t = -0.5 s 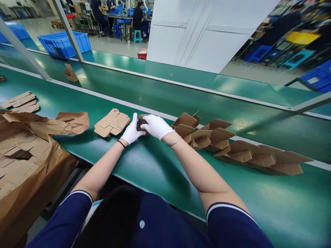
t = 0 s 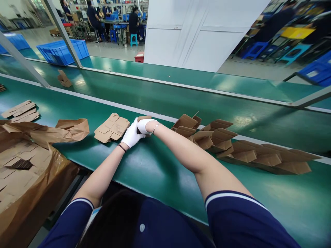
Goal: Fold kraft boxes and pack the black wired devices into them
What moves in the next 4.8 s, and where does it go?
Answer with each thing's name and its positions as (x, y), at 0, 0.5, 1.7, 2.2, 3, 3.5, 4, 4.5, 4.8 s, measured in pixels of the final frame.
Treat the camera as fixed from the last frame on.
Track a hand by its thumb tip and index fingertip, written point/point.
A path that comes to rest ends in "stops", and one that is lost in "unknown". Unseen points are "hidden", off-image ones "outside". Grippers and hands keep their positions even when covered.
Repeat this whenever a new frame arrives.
kraft box: (143, 123) (144, 123) (123, 87) stops
kraft box: hidden hidden (141, 138) (148, 122) (137, 120) (148, 117) (147, 123) (147, 128) (147, 128)
black wired device: hidden hidden outside outside outside outside outside (237, 110) (274, 77)
right hand: (145, 133)/(143, 132) (143, 129)/(142, 128) (149, 113)/(145, 115) (148, 117)/(148, 115) (162, 113)/(151, 110) (140, 122)/(135, 121) (221, 103)/(221, 107) (222, 119)/(225, 116) (213, 101)/(223, 95)

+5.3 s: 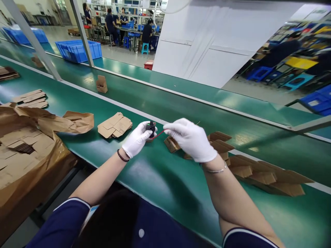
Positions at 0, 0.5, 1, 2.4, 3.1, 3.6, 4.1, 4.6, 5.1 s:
kraft box: (149, 130) (149, 130) (149, 130) (145, 126) (159, 98) (163, 92) stops
black wired device: (151, 129) (147, 131) (158, 144) hidden hidden hidden hidden hidden hidden
kraft box: hidden hidden hidden hidden (119, 125) (131, 127) (137, 133) (146, 130) (136, 117)
left hand: (153, 130)/(152, 123) (150, 133)/(147, 122) (155, 148)/(157, 127) (144, 137)/(142, 127) (124, 114)/(119, 112) (123, 107)/(127, 112) (135, 109)/(131, 113) (148, 121)/(149, 124) (146, 125)/(123, 106)
right hand: (166, 130)/(162, 129) (155, 138)/(153, 137) (155, 133)/(154, 134) unknown

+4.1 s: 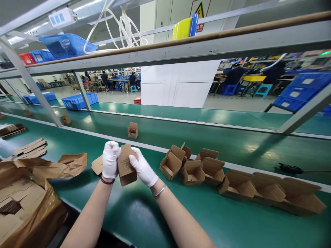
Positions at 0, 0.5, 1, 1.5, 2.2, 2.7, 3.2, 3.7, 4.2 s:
kraft box: (127, 165) (135, 160) (124, 150) (144, 160) (139, 158) stops
black wired device: (291, 169) (291, 169) (291, 169) (291, 169) (227, 155) (166, 153) (135, 168) (134, 166) (139, 172)
left hand: (118, 144)/(117, 147) (132, 152)/(135, 154) (129, 156)/(108, 143) (143, 169)/(138, 152) unknown
right hand: (130, 153)/(128, 149) (140, 153)/(136, 153) (143, 145)/(132, 146) (155, 155)/(157, 154) (230, 158)/(230, 156) (171, 156)/(170, 149) (156, 158)/(155, 157) (149, 173)/(147, 173) (146, 165)/(145, 165)

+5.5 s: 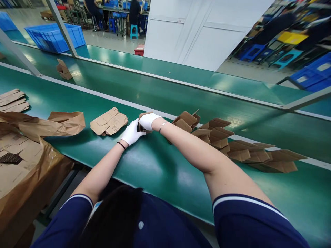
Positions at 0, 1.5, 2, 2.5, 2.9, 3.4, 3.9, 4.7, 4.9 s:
kraft box: (143, 123) (154, 85) stops
kraft box: hidden (131, 125) (139, 129) (144, 126) (145, 121) (142, 117) (170, 141) stops
left hand: (145, 132)/(142, 121) (115, 108)/(123, 112) (132, 106)/(128, 112) (142, 118)/(141, 119) (152, 126)/(136, 108) (134, 129)/(128, 114) (155, 129)/(155, 122) (163, 151)/(160, 131) (163, 152)/(162, 132)
right hand: (146, 128)/(146, 127) (137, 115)/(139, 112) (148, 116)/(139, 111) (149, 118)/(143, 117) (162, 114)/(155, 106) (134, 126)/(131, 120) (165, 150)/(159, 145) (193, 118)/(190, 115) (192, 119)/(190, 118)

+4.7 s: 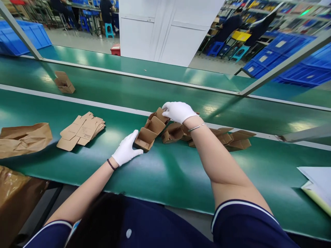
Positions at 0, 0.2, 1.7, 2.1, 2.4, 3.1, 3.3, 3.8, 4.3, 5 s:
kraft box: (145, 140) (146, 140) (108, 131) stops
kraft box: (155, 126) (155, 127) (113, 118) stops
kraft box: (161, 116) (161, 118) (116, 108) stops
kraft box: (173, 133) (173, 133) (173, 133) (173, 133) (170, 140) (126, 129) stops
kraft box: (191, 129) (191, 129) (191, 129) (191, 129) (189, 135) (149, 136) (148, 136) (126, 151) (115, 139) (116, 141)
kraft box: (188, 116) (188, 116) (188, 116) (189, 118) (184, 122) (157, 121) (157, 123) (140, 113) (127, 107) (129, 107)
kraft box: (239, 141) (239, 141) (239, 141) (239, 141) (239, 141) (239, 141) (239, 141) (239, 141) (239, 141) (243, 134)
left hand: (142, 150)/(137, 130) (142, 150)/(139, 131) (137, 159)/(138, 147) (174, 162)/(179, 155) (162, 149)/(164, 148) (137, 152)/(143, 145) (141, 147)/(145, 143) (128, 163)/(127, 166) (119, 151)/(120, 147) (147, 169)/(153, 165)
right hand: (165, 114)/(163, 111) (165, 114)/(164, 114) (166, 111)/(163, 107) (188, 121)/(184, 110) (186, 127)/(180, 113) (158, 116)/(158, 114) (159, 119)/(160, 118) (141, 108)/(142, 108) (127, 106)/(130, 102) (219, 134)/(232, 124)

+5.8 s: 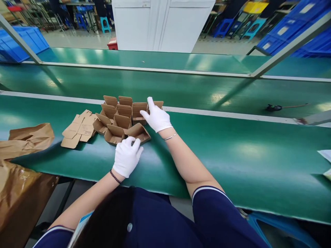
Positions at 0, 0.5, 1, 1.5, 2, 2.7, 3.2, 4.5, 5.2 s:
kraft box: (138, 134) (151, 134) (151, 134) (151, 134) (151, 134) (151, 134) (151, 134) (151, 134) (147, 129)
black wired device: (274, 108) (274, 108) (274, 108) (274, 108) (197, 136) (139, 156) (155, 168) (155, 141) hidden
left hand: (141, 146)/(138, 141) (148, 144)/(150, 140) (137, 155)/(137, 150) (131, 166)/(132, 159) (134, 165)/(135, 157) (139, 153)/(143, 152) (154, 173)/(159, 151) (151, 153)/(146, 140) (144, 147)/(145, 138)
right hand: (142, 111)/(149, 98) (174, 134)/(172, 131) (209, 129)/(208, 126) (248, 109)/(268, 102) unknown

